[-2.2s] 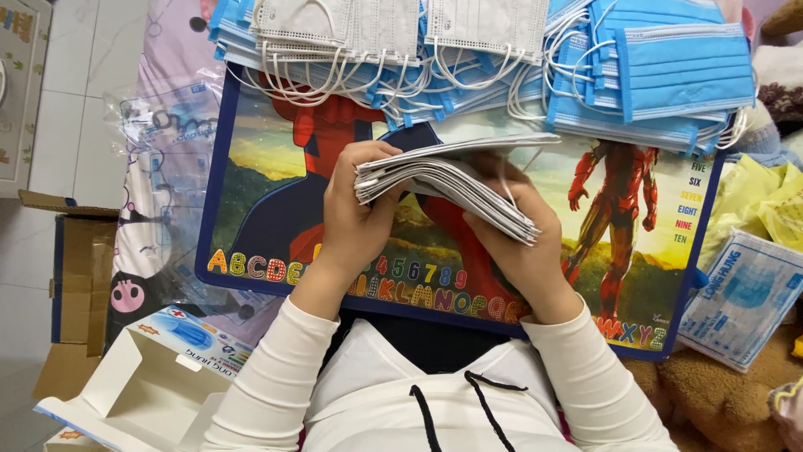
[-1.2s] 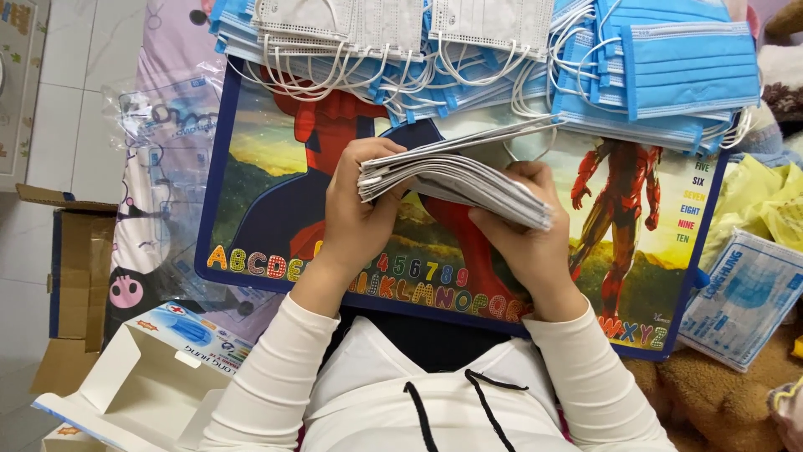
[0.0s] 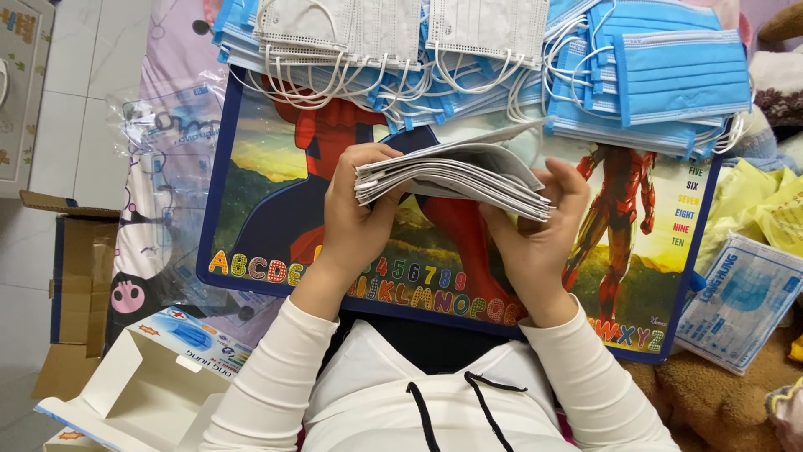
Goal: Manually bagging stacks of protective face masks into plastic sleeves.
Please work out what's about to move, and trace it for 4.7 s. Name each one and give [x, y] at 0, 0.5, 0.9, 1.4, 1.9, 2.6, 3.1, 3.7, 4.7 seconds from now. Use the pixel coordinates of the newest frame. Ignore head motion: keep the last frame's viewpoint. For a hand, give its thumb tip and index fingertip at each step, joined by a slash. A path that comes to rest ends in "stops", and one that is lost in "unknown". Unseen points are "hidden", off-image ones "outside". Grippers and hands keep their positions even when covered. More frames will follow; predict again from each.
stack of grey face masks: [454, 171] [450, 183] [446, 178] [455, 181] [469, 180] [469, 188] [472, 187] [477, 180] [499, 170]
left hand: [408, 173]/[392, 165] [403, 173]/[390, 164] [406, 173]/[391, 165] [412, 178]/[397, 167] [415, 183]/[403, 174] [415, 186]/[404, 176] [417, 194]/[410, 180] [417, 194]/[411, 177] [431, 187]/[433, 143]
right hand: [483, 203]/[541, 176] [462, 228]/[492, 190] [466, 208]/[481, 186] [477, 212]/[504, 200] [495, 207]/[570, 145] [489, 221]/[503, 190] [495, 203]/[527, 167] [504, 192]/[574, 130] [519, 187]/[554, 155]

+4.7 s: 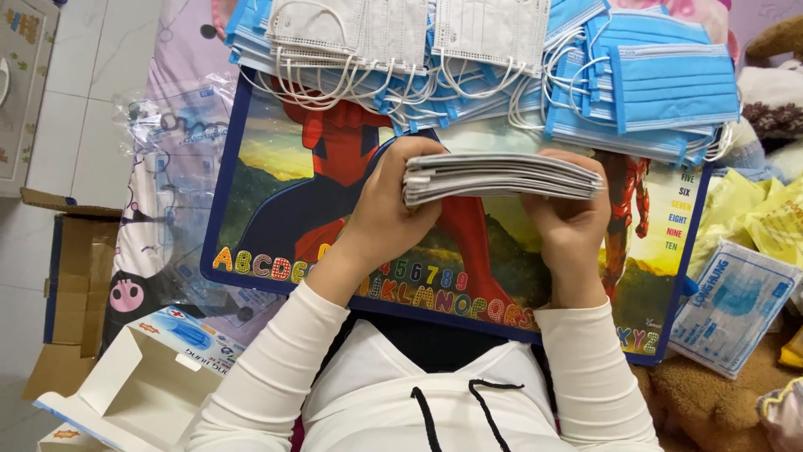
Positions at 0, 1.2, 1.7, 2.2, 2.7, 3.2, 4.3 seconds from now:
stack of grey face masks: [502, 175] [490, 154] [492, 153] [492, 153] [490, 160] [490, 157] [488, 153]
left hand: [435, 190]/[440, 147] [417, 192]/[407, 138] [422, 207]/[424, 201] [424, 206]/[425, 173] [418, 213]/[442, 209] [425, 210]/[434, 191] [425, 219]/[408, 189]

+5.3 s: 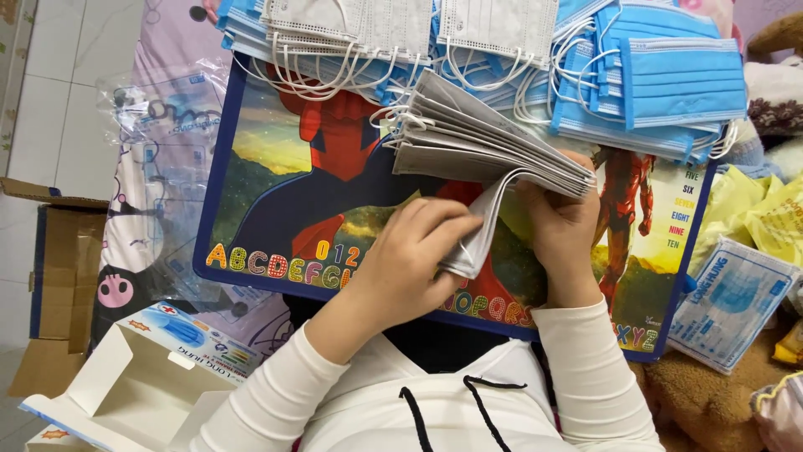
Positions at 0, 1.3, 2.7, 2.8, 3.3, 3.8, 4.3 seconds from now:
left hand: [460, 257]/[483, 217] [437, 231]/[424, 208] [448, 226]/[440, 196] [449, 229]/[448, 200] [455, 230]/[449, 219] [451, 209]/[467, 179] [435, 207]/[383, 138]

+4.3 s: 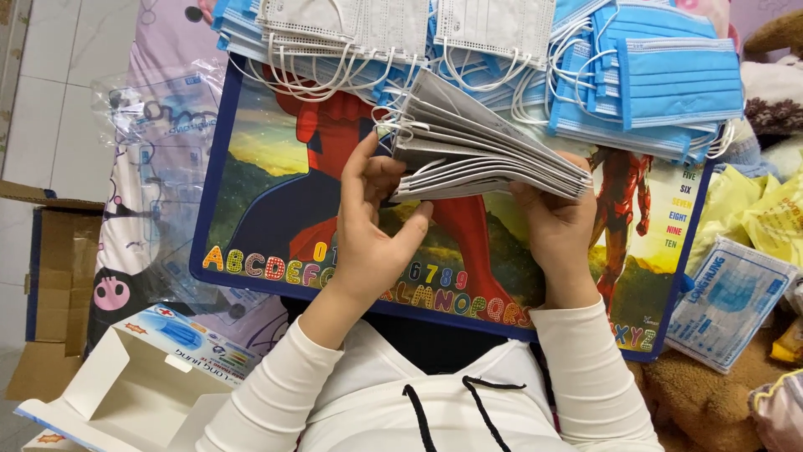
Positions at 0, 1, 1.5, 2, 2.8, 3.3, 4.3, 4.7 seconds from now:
left hand: [431, 208]/[379, 138] [442, 219]/[434, 194] [422, 191]/[419, 177] [462, 261]/[453, 206] [423, 190]/[427, 173] [456, 233]/[445, 191] [431, 212]/[438, 189] [450, 217]/[433, 182]

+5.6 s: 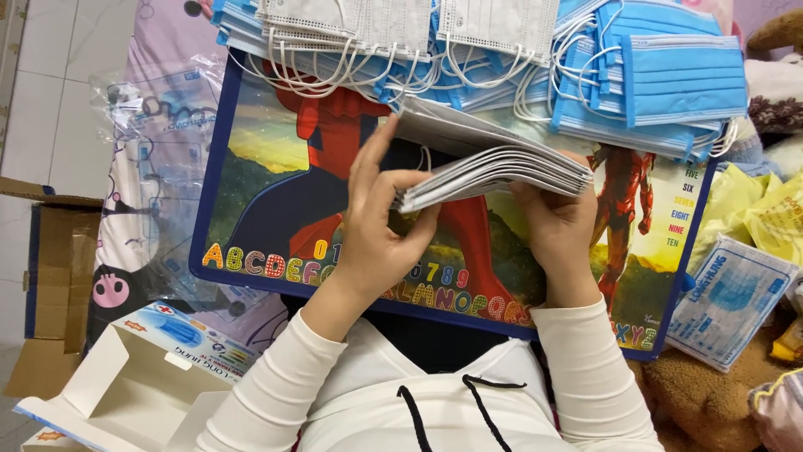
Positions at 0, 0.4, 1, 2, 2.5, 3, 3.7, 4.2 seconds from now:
stack of grey face masks: [492, 156] [494, 160] [493, 157] [495, 170] [485, 187] [480, 197] [459, 174] [452, 178]
clear printed plastic sleeve: [158, 108] [158, 108] [158, 108] [158, 108] [158, 108] [158, 108] [158, 108] [134, 98]
left hand: [439, 197]/[431, 173] [437, 200]/[441, 179] [438, 205]/[408, 127] [450, 187]/[428, 124] [444, 199]/[423, 127] [423, 195]/[420, 166] [71, 94]/[45, 74] [84, 79]/[88, 88]
right hand: [514, 184]/[538, 156] [515, 184]/[539, 158] [514, 184]/[537, 158] [514, 190]/[552, 156] [495, 219]/[527, 166] [474, 218]/[490, 180] [483, 207]/[490, 162] [475, 215]/[482, 169]

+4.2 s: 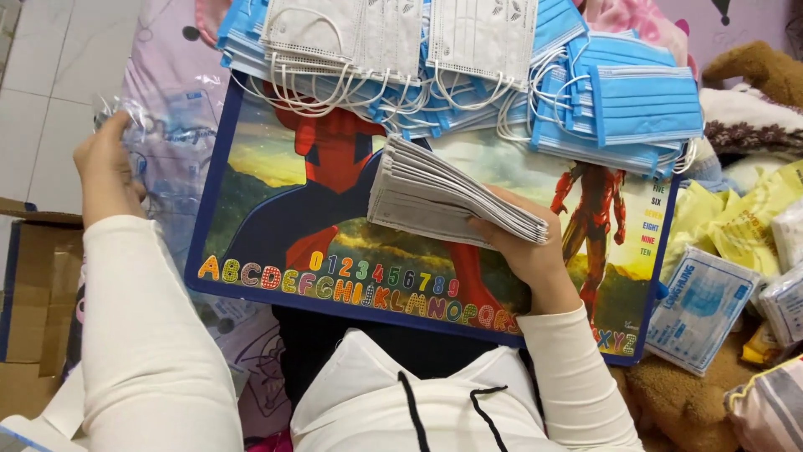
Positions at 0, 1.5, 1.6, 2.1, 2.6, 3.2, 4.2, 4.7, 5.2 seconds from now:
stack of grey face masks: [452, 198] [554, 148] [547, 151] [506, 213] [496, 223] [492, 202] [490, 252] [483, 261] [487, 268]
clear printed plastic sleeve: [163, 132] [387, 117] [386, 116] [387, 105] [367, 95] [393, 84] [465, 105] [520, 115] [547, 121]
left hand: [124, 115]/[125, 122] [426, 191]/[407, 153] [434, 183]/[413, 145] [406, 158]/[383, 110] [369, 151]/[349, 79] [458, 192]/[400, 84] [460, 223]/[478, 132] [464, 214]/[477, 145] [447, 235]/[487, 151]
right hand: [473, 231]/[479, 190] [574, 178]/[563, 180] [569, 180]/[562, 182] [545, 232]/[542, 193] [535, 240]/[532, 203] [524, 230]/[528, 198] [493, 236]/[489, 216] [491, 239]/[490, 221] [491, 254]/[488, 239]

